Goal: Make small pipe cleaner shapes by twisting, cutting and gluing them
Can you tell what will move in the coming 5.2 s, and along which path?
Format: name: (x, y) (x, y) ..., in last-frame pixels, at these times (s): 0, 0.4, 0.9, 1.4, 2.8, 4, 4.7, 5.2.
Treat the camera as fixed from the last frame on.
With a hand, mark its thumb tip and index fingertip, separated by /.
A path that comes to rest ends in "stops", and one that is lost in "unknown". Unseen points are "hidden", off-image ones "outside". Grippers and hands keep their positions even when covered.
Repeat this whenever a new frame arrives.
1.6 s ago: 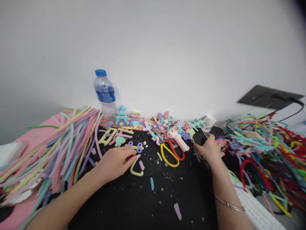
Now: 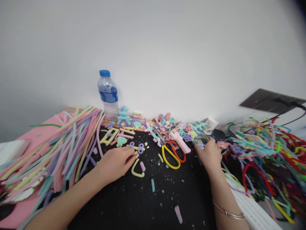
pink hot glue gun: (178, 139) (178, 139) (179, 137) (190, 137) (200, 140) (167, 156) stops
bent yellow pipe cleaner: (133, 171) (135, 173) (136, 162) (137, 154) (137, 149) (141, 156) stops
left hand: (135, 155)/(131, 162) (135, 163)/(131, 166) (138, 153)/(139, 156) (138, 151)/(140, 149) (138, 147)/(138, 148) (141, 151)/(142, 152) stops
right hand: (197, 143)/(208, 137) (174, 146)/(172, 146) (180, 141)/(181, 137) (181, 143)/(182, 137) (189, 142)/(189, 139) (162, 165)/(162, 161) (162, 164)/(161, 161) (163, 165)/(166, 167)

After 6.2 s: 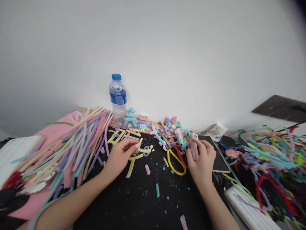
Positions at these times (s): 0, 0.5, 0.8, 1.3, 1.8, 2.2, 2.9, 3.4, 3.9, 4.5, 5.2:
bent yellow pipe cleaner: (139, 149) (139, 149) (145, 157) (145, 160) (146, 160) (146, 162) (148, 165) (148, 166) (148, 166) (148, 167) (152, 162)
short pink pipe cleaner piece: (148, 169) (152, 163) (159, 156) (157, 159) (160, 158) (158, 158) (154, 163) (153, 165) (152, 166) (151, 168) (156, 162)
left hand: (139, 144)/(140, 144) (139, 144)/(140, 144) (145, 151)/(146, 151) (147, 154)/(148, 155) (147, 155)/(148, 155) (147, 156)/(149, 156) (149, 160)/(150, 162) (149, 160)/(151, 162) (149, 160)/(152, 162) (149, 162)/(151, 163) (150, 161)/(152, 157)
right hand: (189, 149)/(193, 140) (157, 164)/(154, 165) (165, 158)/(161, 157) (161, 162)/(158, 159) (162, 161)/(165, 160) (162, 160)/(157, 159) (158, 165)/(156, 164) (157, 164)/(158, 168) (157, 166)/(157, 168) (157, 167)/(157, 170) (161, 161)/(162, 165)

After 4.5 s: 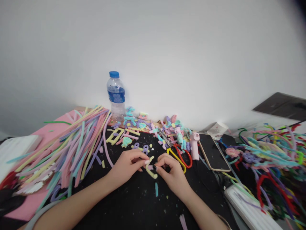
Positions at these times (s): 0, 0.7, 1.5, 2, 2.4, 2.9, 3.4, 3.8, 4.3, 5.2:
bent yellow pipe cleaner: (147, 167) (152, 162) (149, 167) (151, 162) stops
short pink pipe cleaner piece: (151, 167) (155, 162) (152, 167) (155, 162) stops
left hand: (148, 161)/(150, 162) (149, 160)/(152, 156) (150, 170)/(150, 168) (147, 161)/(149, 159) (149, 161)/(149, 161) (150, 162)/(149, 161) stops
right hand: (156, 166)/(156, 170) (160, 160)/(162, 164) (157, 165)/(159, 170) (161, 162)/(162, 168) stops

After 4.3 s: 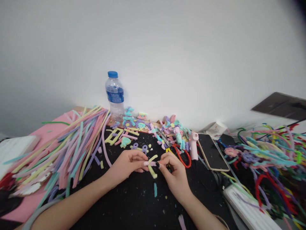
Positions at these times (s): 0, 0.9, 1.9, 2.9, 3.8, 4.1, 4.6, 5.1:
left hand: (149, 163)/(148, 162) (150, 163)/(148, 162) (149, 164)/(147, 164) (151, 163)/(148, 162) (150, 167)/(150, 162) (149, 166)/(151, 162) (149, 169)/(154, 159) (148, 167)/(153, 165)

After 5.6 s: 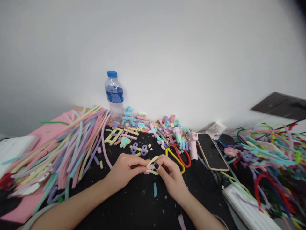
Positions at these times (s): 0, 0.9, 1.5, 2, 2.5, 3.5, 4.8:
bent yellow pipe cleaner: (148, 167) (135, 172) (135, 171) stops
short pink pipe cleaner piece: (152, 167) (139, 171) stops
left hand: (148, 167)/(151, 168) (130, 139)/(136, 142) (128, 137)/(133, 142) (128, 137)/(133, 141) (131, 139)/(134, 136) (135, 145)/(137, 142) unknown
right hand: (156, 163)/(154, 172) (145, 167)/(143, 171) (147, 175)/(145, 170) (146, 173)/(144, 176) (146, 177)/(144, 172) (155, 170)/(145, 168) (162, 163)/(162, 169)

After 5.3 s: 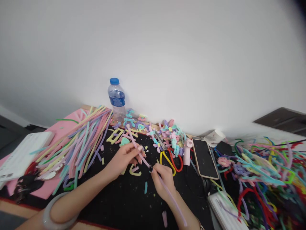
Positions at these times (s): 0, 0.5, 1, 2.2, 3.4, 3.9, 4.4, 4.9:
long pink pipe cleaner: (152, 169) (148, 169) (143, 180) (143, 169) (147, 160) (154, 170) (154, 169) (157, 168)
left hand: (144, 148)/(143, 154) (145, 156)/(144, 165) (145, 172)/(134, 183) (133, 176)/(137, 173) (128, 149)/(126, 156) (140, 161)/(138, 167) (142, 158)/(139, 166) (140, 155)/(137, 166)
right hand: (153, 169)/(155, 181) (152, 163)/(153, 165) (150, 163)/(150, 165) (153, 161)/(153, 163) (156, 158)/(157, 165) (145, 170)/(147, 170) (144, 172)/(145, 172) (148, 167)/(150, 171)

